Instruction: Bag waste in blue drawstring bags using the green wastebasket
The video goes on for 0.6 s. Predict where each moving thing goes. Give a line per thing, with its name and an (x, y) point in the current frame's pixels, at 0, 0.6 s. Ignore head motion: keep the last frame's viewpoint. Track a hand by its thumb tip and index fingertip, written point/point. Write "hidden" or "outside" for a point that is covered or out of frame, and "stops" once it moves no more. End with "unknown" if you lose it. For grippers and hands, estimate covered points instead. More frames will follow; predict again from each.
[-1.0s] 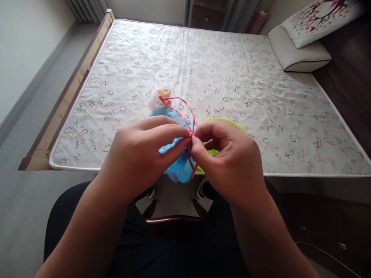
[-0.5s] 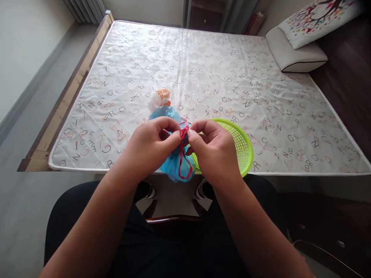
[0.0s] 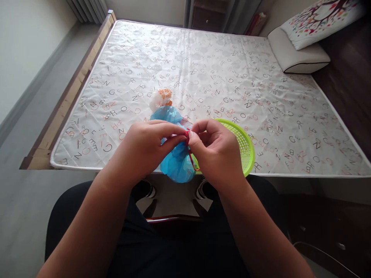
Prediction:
left hand: (181, 136)/(186, 137) (174, 144)/(172, 151)

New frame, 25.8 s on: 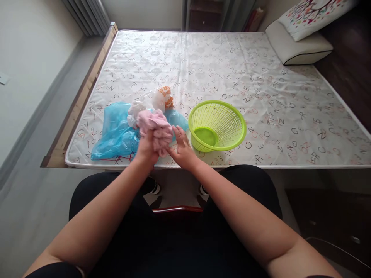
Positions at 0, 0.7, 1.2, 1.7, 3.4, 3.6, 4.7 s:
blue bag with red drawstring: (176, 124) (143, 131) (164, 125) (168, 132) (179, 137) (186, 137) (181, 133)
pink cloth: (155, 129) (110, 111) (144, 137) stops
left hand: (161, 125)/(165, 127) (139, 117)/(124, 104) (149, 116)/(146, 114) (159, 119)/(160, 118) (173, 125)/(169, 111) (189, 148)/(185, 113) (162, 119)/(163, 125)
right hand: (167, 148)/(170, 130) (171, 141)/(170, 144) (201, 115)/(198, 114) (203, 124)/(205, 123) (204, 119)/(209, 121) (201, 119)/(206, 121) (204, 114)/(202, 120)

